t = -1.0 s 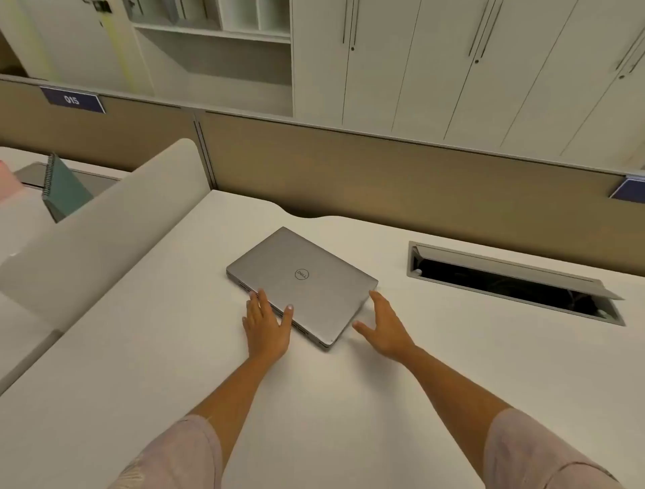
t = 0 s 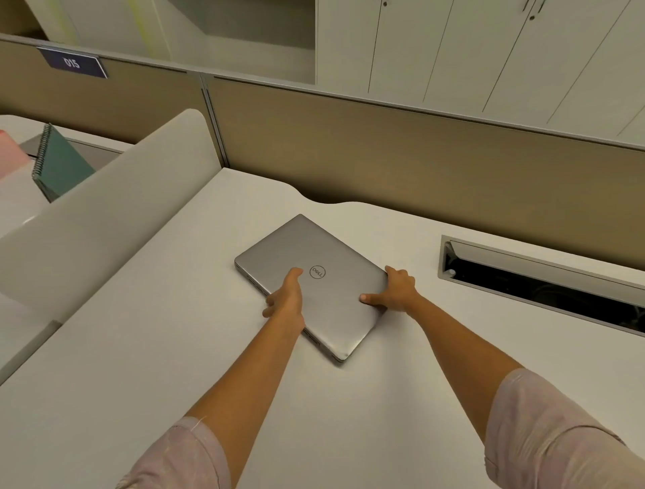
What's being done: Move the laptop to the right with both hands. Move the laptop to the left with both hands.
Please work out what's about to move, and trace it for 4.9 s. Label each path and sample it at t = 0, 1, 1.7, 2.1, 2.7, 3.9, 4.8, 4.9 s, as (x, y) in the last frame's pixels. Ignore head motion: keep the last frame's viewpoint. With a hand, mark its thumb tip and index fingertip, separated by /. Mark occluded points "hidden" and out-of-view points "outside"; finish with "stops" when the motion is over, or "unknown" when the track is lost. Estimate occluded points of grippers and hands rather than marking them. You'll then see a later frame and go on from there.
silver Dell laptop: (315, 281) (368, 359) (446, 448) (447, 456) (441, 455) (439, 451) (441, 435) (438, 436)
left hand: (301, 267)/(282, 295) (340, 324)/(320, 365) (427, 385)/(371, 382) (439, 382)/(382, 375) (429, 382)/(377, 372) outside/(430, 464) outside/(359, 412) outside/(320, 423)
right hand: (358, 296)/(385, 272) (409, 400)/(432, 362) outside outside outside (473, 377)/(488, 349) (493, 381)/(511, 362) (493, 383)/(512, 362)

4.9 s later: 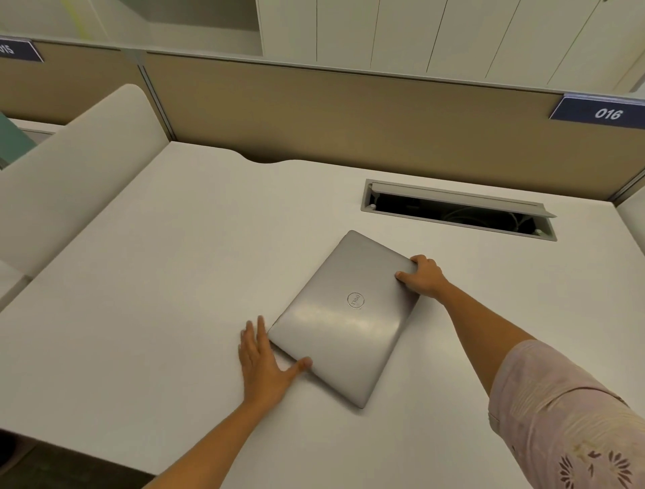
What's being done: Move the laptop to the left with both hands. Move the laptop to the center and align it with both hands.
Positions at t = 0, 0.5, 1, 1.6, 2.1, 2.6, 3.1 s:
silver Dell laptop: (351, 311) (353, 316) (368, 323) (383, 319) stops
left hand: (314, 357)/(261, 314) (308, 299)/(331, 326) (313, 274)/(315, 302) (347, 254)/(328, 276) (360, 301)/(325, 266) (359, 366)/(360, 327) (358, 359)/(361, 323)
right hand: (396, 274)/(413, 261) (387, 276)/(417, 271) (417, 315)/(451, 317) (428, 346)/(469, 358) (424, 349)/(456, 334) (398, 370)/(395, 343) (398, 365)/(395, 339)

